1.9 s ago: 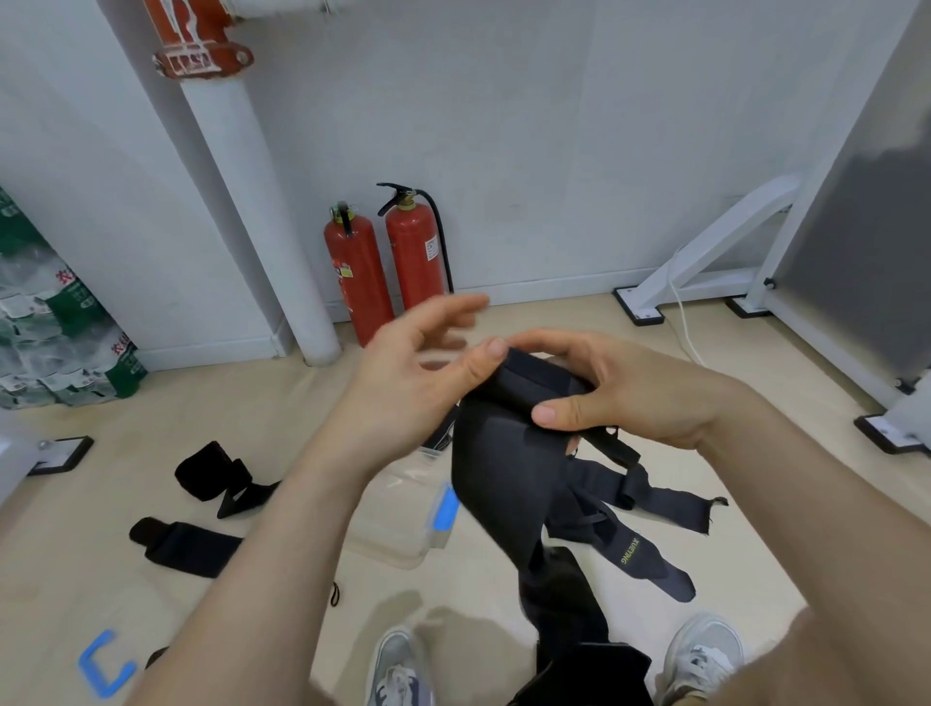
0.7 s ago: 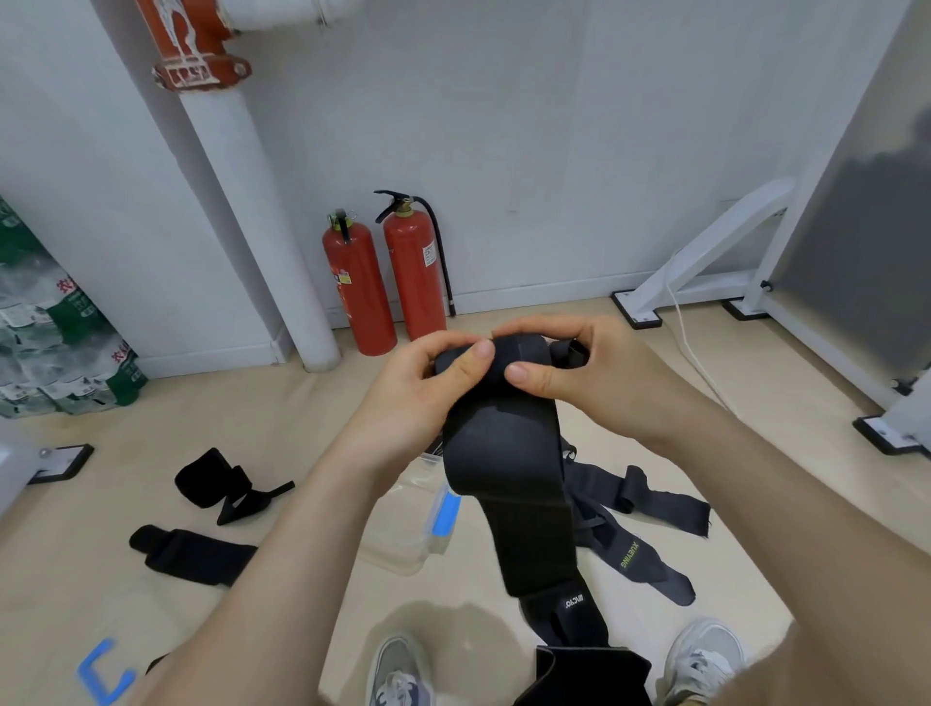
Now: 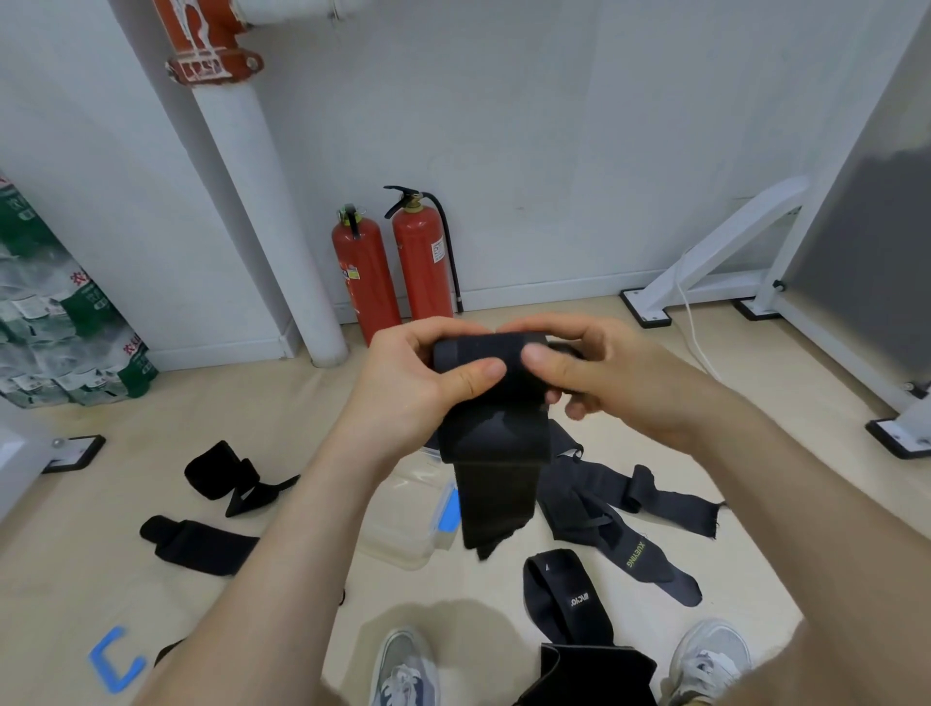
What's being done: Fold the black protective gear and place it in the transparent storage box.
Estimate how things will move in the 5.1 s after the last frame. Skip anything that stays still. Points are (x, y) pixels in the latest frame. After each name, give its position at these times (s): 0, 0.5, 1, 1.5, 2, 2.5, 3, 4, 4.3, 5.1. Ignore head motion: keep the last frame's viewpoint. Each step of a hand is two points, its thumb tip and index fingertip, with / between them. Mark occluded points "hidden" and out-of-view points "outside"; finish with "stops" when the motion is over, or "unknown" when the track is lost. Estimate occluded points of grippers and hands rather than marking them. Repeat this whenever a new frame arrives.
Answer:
long black wrap with yellow lettering: (493, 400) (531, 345) (517, 365) (516, 418) (553, 361) (551, 388) (557, 349) (554, 395) (515, 386) (515, 440)
left hand: (504, 368)/(496, 337) (517, 394)/(481, 352) (501, 337)/(496, 319) (521, 353)/(507, 403) (523, 387)/(506, 355) (563, 435)/(557, 425) (550, 417)/(515, 434) (547, 475)/(550, 468) (448, 478)/(443, 453) (533, 362)/(531, 365)
right hand: (518, 360)/(494, 345) (566, 323)/(558, 318) (550, 344)/(542, 327) (507, 409)/(533, 390) (552, 334)/(559, 331) (560, 340)/(570, 323) (555, 336)/(575, 316) (565, 329)/(583, 296) (538, 358)/(544, 325) (515, 403)/(497, 353)

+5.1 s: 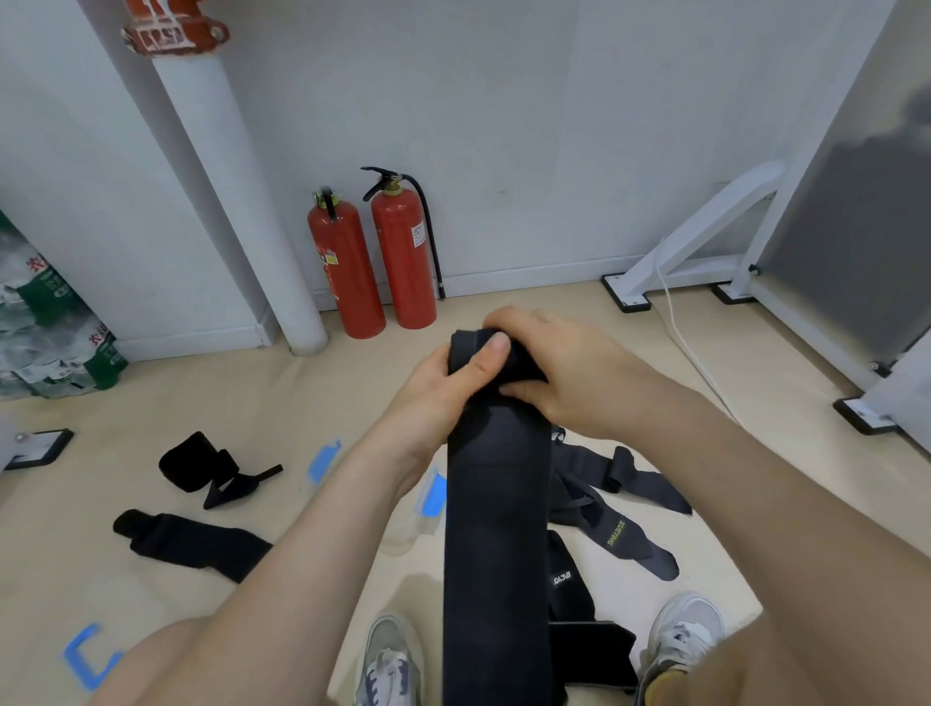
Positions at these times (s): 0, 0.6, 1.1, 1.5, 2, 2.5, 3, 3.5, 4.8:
long black wrap with yellow lettering: (498, 422) (509, 409) (482, 371) (472, 370) (485, 387) (478, 389) (487, 384) (487, 379) (510, 346)
left hand: (515, 341)/(513, 346) (515, 371)/(501, 331) (470, 316)/(472, 312) (460, 330)/(434, 306) (495, 368)/(478, 324) (481, 363)/(470, 313) (486, 365)/(480, 309) (486, 361)/(483, 312) (511, 402)/(508, 414)
right hand: (497, 385)/(479, 334) (517, 356)/(498, 358) (497, 361)/(482, 324) (479, 375)/(465, 382) (482, 318)/(468, 346) (482, 330)/(467, 331) (501, 341)/(479, 315) (506, 322)/(480, 316) (514, 339)/(514, 304)

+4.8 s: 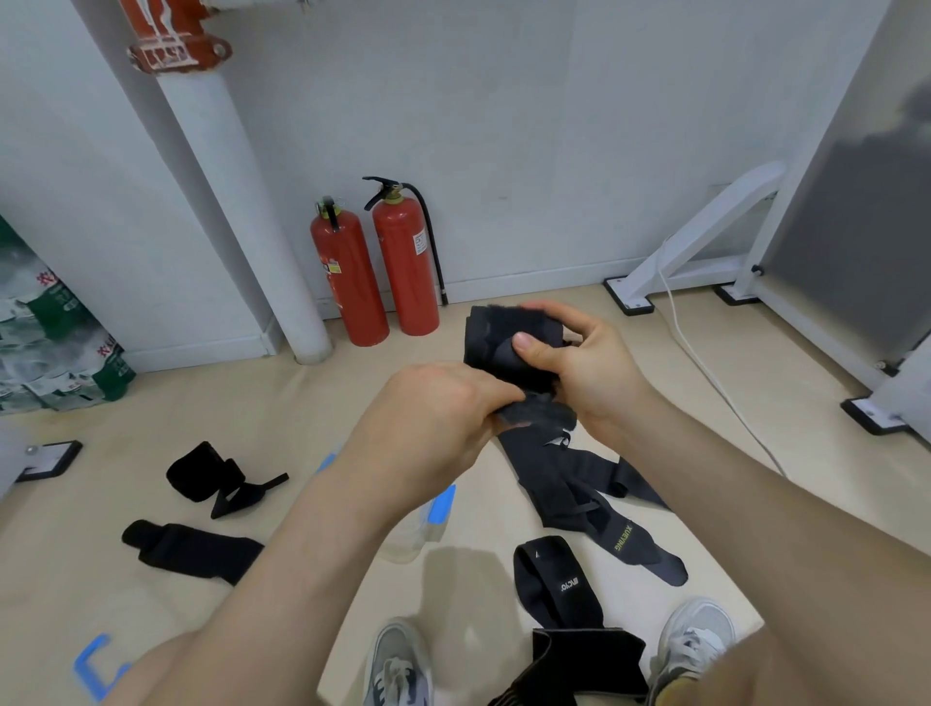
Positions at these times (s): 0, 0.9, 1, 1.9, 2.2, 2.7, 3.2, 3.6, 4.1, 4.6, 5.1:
long black wrap with yellow lettering: (509, 352) (463, 333) (458, 336) (467, 348) (458, 361) (397, 382) (315, 478) (387, 458) (368, 476) (393, 472) (386, 453)
transparent storage box with blue latches: (407, 517) (407, 517) (407, 517) (407, 517) (407, 517) (407, 517) (407, 517) (353, 446) (343, 453) (339, 460) (348, 434)
left hand: (510, 409)/(508, 420) (448, 319)/(452, 316) (446, 317)/(447, 321) (456, 322)/(456, 310) (438, 300)/(449, 329) (391, 349)/(392, 351) (319, 477)/(315, 485) (395, 479)/(384, 459) (383, 479)/(364, 470) (397, 482)/(380, 476) (352, 477)/(360, 458)
right hand: (514, 345)/(513, 310) (486, 373)/(472, 307) (484, 374)/(469, 311) (456, 359)/(461, 314) (429, 390)/(430, 323) (371, 398)/(374, 368) (386, 487)/(386, 464) (423, 476)/(444, 448) (406, 463)/(414, 444) (398, 468)/(406, 465) (396, 467)/(409, 451)

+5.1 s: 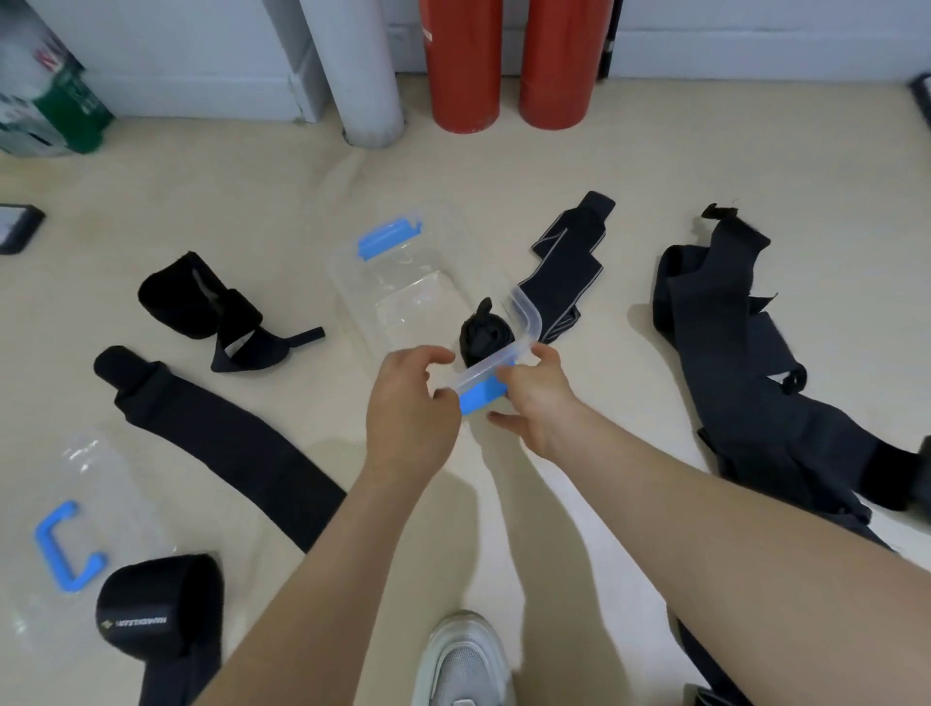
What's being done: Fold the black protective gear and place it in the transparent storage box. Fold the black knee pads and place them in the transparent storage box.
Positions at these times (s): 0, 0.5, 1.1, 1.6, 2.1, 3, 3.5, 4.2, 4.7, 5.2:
black wrist wrap with thumb loop: (218, 313) (218, 313) (218, 313) (218, 313) (216, 311) (194, 303) (707, 471) (817, 425) (790, 450) outside
black grey-edged wrap with striped end: (567, 266) (567, 266) (567, 266) (567, 266) (567, 266) (567, 266) (567, 266) (565, 249) (646, 351) outside
left hand: (433, 394)/(452, 358) outside outside (81, 455)/(115, 427) (171, 307)/(176, 328) (123, 280)/(157, 220) (519, 439)/(542, 414) (608, 309)/(603, 276) (649, 373)/(674, 330) unknown
right hand: (510, 381)/(530, 349) outside outside (220, 376)/(193, 307) (191, 287)/(215, 273) (145, 157)/(139, 271) (795, 459)/(791, 440) (852, 443)/(833, 431) (825, 458)/(787, 418) outside

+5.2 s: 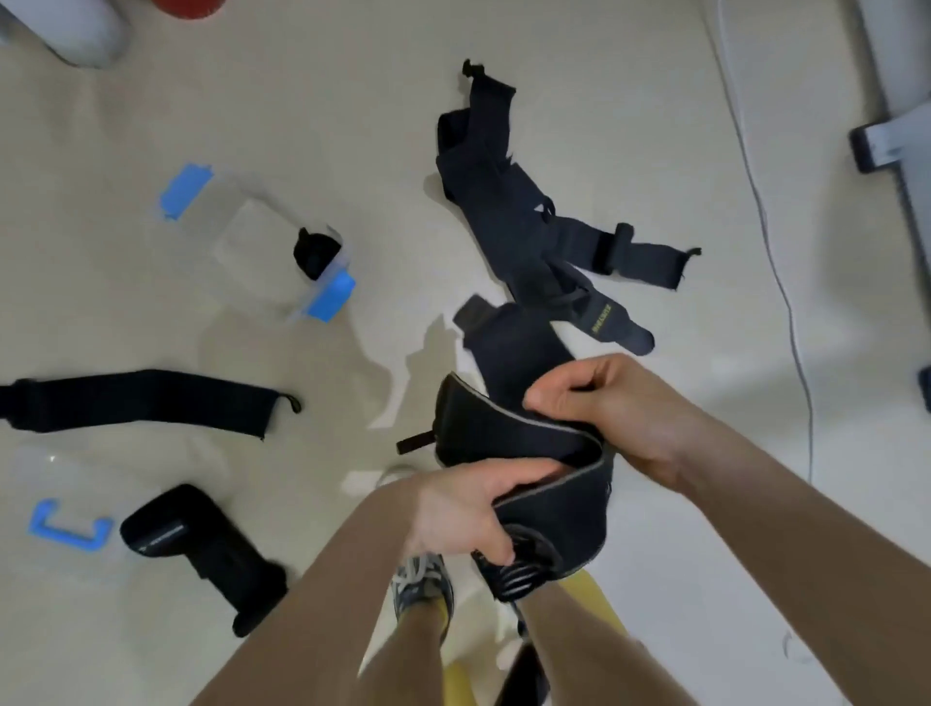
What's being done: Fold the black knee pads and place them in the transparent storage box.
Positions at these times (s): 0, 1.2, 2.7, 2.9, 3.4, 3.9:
black wrist wrap with thumb loop: (512, 349) (740, 432) hidden hidden hidden outside
black grey-edged wrap with striped end: (531, 488) (680, 403) (599, 287) (606, 236) (607, 421) (602, 417)
black grey-edged wrap with striped end: hidden (612, 466) (537, 412) (584, 386) (480, 556) (531, 549)
black wrist wrap with white logo: (544, 383) (544, 383) (578, 399) (618, 435) stops
left hand: (509, 557)/(578, 510) (624, 455)/(609, 457) (698, 308)/(730, 322) (766, 285)/(778, 289) outside/(678, 705) (585, 654)/(599, 588)
right hand: (541, 394)/(540, 408) (691, 388)/(716, 389) (598, 323)/(592, 341) (672, 327)/(579, 435) (745, 451)/(726, 369) outside

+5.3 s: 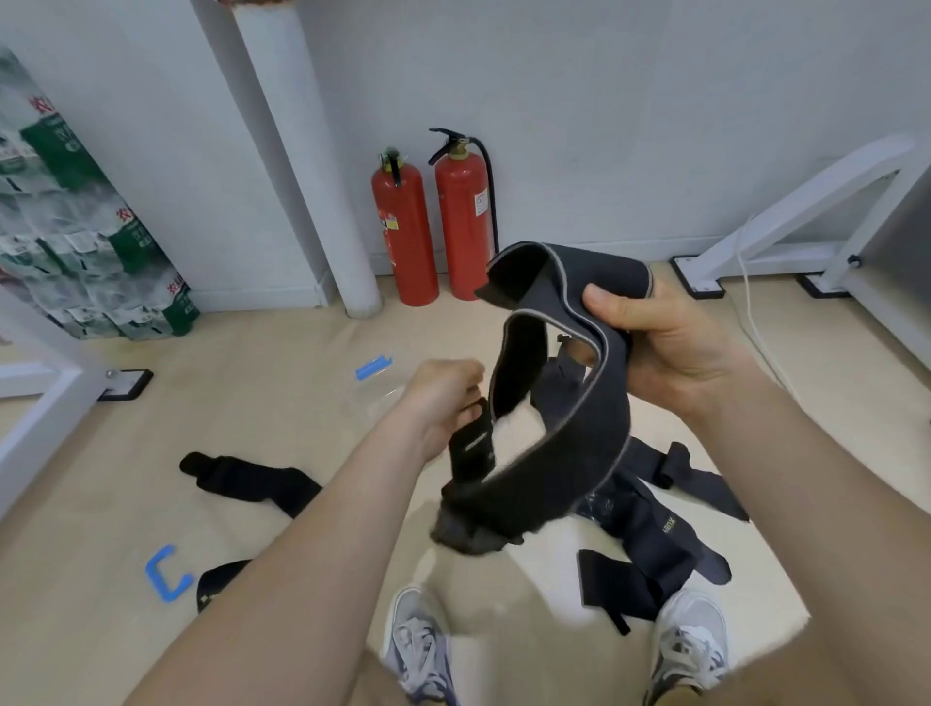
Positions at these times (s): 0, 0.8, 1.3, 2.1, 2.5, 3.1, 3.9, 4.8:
black wrist wrap with thumb loop: (471, 451) (472, 495) stops
black grey-edged wrap with striped end: (575, 364) (619, 336) (550, 355) (566, 374) (518, 439) (567, 436) (551, 386) (586, 298)
black grey-edged wrap with striped end: (516, 342) (547, 289) (476, 354) (466, 332) (485, 277) (427, 357) (503, 335) (546, 432)
left hand: (477, 375)/(483, 383) (548, 328)/(549, 385) (495, 280)/(495, 282) (444, 273)/(455, 265) (476, 267)/(496, 265) (413, 289)/(424, 279) (520, 322)/(540, 323) (564, 367)/(552, 315)
right hand: (583, 304)/(564, 285) (601, 298)/(598, 264) (539, 391)/(520, 351) (543, 340)/(529, 314) (528, 328)/(511, 312) (556, 361)/(533, 347) (556, 289)/(539, 293) (580, 291)/(560, 293)

